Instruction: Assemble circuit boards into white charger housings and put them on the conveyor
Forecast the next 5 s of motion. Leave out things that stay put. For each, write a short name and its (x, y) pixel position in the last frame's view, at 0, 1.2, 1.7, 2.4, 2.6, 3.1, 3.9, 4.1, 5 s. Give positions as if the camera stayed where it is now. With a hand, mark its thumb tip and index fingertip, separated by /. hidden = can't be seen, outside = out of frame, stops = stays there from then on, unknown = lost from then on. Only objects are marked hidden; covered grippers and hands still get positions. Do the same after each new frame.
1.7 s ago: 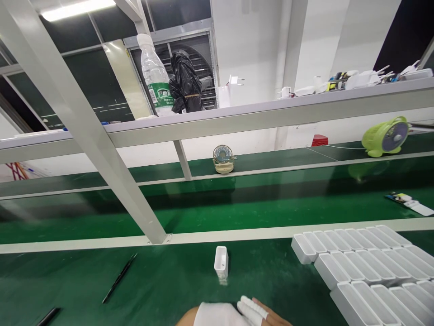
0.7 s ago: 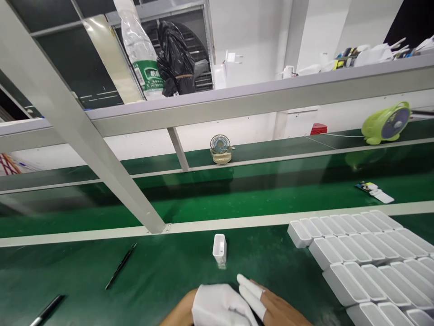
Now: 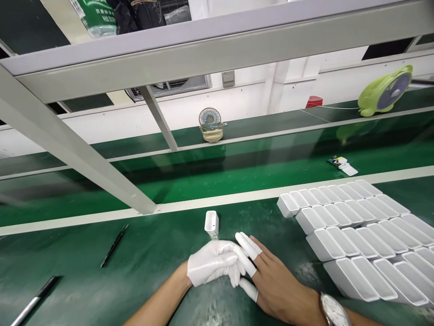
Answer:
white charger housing: (212, 224) (212, 224) (212, 224) (212, 224) (211, 223) (207, 227) (209, 225) (210, 226) (218, 245)
circuit board with white plug cap: (342, 165) (342, 165) (342, 165) (342, 165) (342, 165) (255, 180) (229, 292) (238, 306) (245, 290)
left hand: (238, 256)/(246, 266) (238, 256)/(248, 279) (241, 264)/(244, 277) (219, 239)/(205, 203) (220, 235)/(209, 206) (218, 240)/(210, 217) (222, 235)/(210, 215) (223, 235)/(212, 215) (223, 257)/(221, 223)
right hand: (246, 276)/(233, 251) (244, 283)/(236, 266) (246, 295)/(230, 275) (244, 301)/(231, 283) (247, 260)/(237, 234) (255, 180)/(261, 177) (252, 277)/(240, 247) (250, 288)/(241, 245) (259, 264)/(252, 242)

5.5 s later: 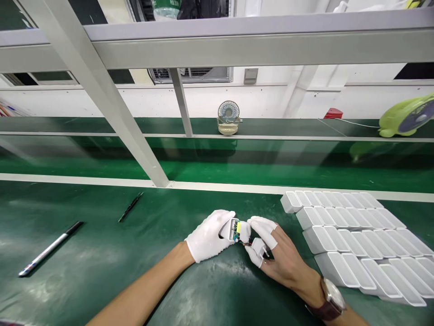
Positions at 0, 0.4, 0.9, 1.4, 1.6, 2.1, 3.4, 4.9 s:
white charger housing: (228, 230) (230, 232) (231, 234) (230, 233) (230, 234) (230, 234) (230, 235) (237, 235)
circuit board with white plug cap: (241, 232) (242, 233) (242, 234) (241, 234) (241, 234) (240, 234) (237, 233) (234, 224)
left hand: (233, 238)/(236, 214) (233, 237)/(237, 218) (231, 237)/(237, 219) (233, 236)/(239, 220) (233, 236)/(239, 220) (231, 237)/(237, 218) (235, 243)/(237, 220) (236, 234)/(237, 223)
right hand: (255, 245)/(254, 224) (254, 246)/(252, 225) (256, 246)/(252, 227) (255, 246)/(251, 227) (255, 246)/(252, 228) (254, 246)/(250, 228) (252, 247)/(248, 229) (247, 248)/(236, 237)

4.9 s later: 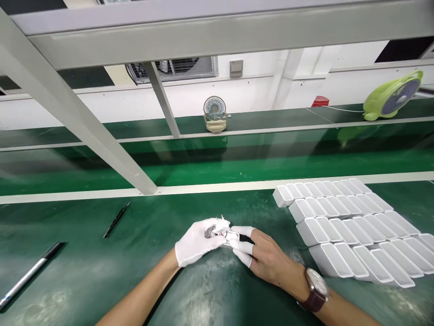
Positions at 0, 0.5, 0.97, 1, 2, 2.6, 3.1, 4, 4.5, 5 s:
white charger housing: (230, 239) (227, 244) (222, 247) (222, 247) (225, 242) stops
circuit board with white plug cap: (224, 230) (222, 232) (220, 237) (219, 237) (217, 240) stops
left hand: (228, 239)/(229, 226) (226, 241)/(226, 238) (216, 239)/(226, 222) (214, 237)/(225, 221) (220, 236)/(223, 221) (227, 280)/(230, 234) (226, 263)/(228, 227) (224, 251)/(228, 233) stops
right hand: (241, 252)/(228, 243) (239, 252)/(232, 237) (237, 255)/(224, 243) (237, 254)/(224, 243) (234, 250)/(231, 234) (235, 250)/(228, 239) (235, 251)/(229, 240) (234, 252)/(228, 243) (234, 251)/(231, 241) (236, 249)/(225, 241)

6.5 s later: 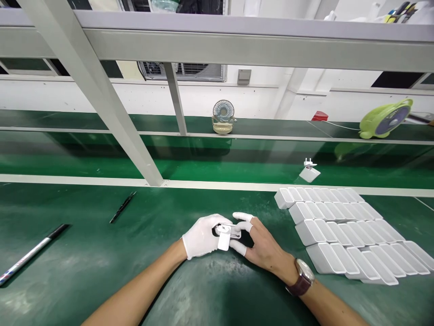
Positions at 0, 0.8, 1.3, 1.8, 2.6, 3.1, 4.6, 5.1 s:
circuit board with white plug cap: (225, 235) (226, 235) (226, 234) (226, 234) (229, 224) (229, 232) (227, 223) (229, 225)
left hand: (235, 243)/(235, 231) (232, 241)/(234, 228) (232, 242)/(234, 228) (233, 242)/(233, 228) (225, 223)/(228, 213) (220, 221)/(220, 201) (233, 239)/(230, 215) (229, 236)/(226, 207)
right hand: (235, 241)/(235, 230) (239, 240)/(240, 232) (242, 243)/(234, 234) (241, 243)/(236, 230) (237, 244)/(227, 232) (238, 240)/(228, 232) (238, 237)/(233, 222) (237, 236)/(230, 222)

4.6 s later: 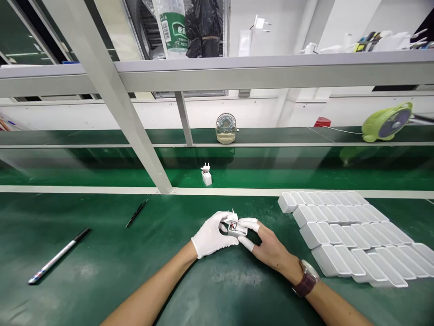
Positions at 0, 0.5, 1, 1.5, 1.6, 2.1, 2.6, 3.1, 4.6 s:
white charger housing: (237, 230) (243, 228) (243, 227) (243, 227) (243, 229) (246, 220) (216, 171) (71, 193) (71, 193)
circuit board with white plug cap: (232, 223) (235, 222) (233, 228) (234, 228) (234, 230) (236, 222) (211, 171) (65, 191) (65, 191)
white charger housing: (286, 203) (286, 203) (286, 203) (286, 203) (286, 203) (286, 203) (286, 203) (286, 203) (235, 210)
left hand: (239, 241)/(236, 218) (234, 236)/(231, 210) (228, 232)/(227, 231) (231, 241)/(235, 222) (235, 247)/(236, 222) (233, 225)/(226, 214) (206, 173)/(204, 175) (247, 189)/(244, 181) (234, 215)/(237, 202)
right hand: (243, 238)/(238, 224) (242, 237)/(236, 223) (242, 238)/(236, 223) (245, 240)/(238, 228) (245, 240)/(238, 229) (232, 283)/(224, 272) (223, 272)/(222, 267) (232, 277)/(238, 274) (234, 284)/(235, 280)

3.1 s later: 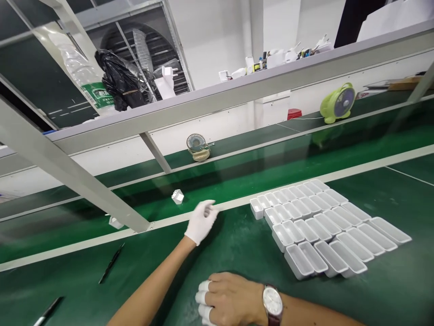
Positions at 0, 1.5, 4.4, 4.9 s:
white charger housing: (256, 208) (206, 236) (169, 258) (169, 258)
left hand: (215, 211)/(212, 203) (208, 242)/(210, 226) (232, 269)/(228, 258) (216, 256)/(214, 256)

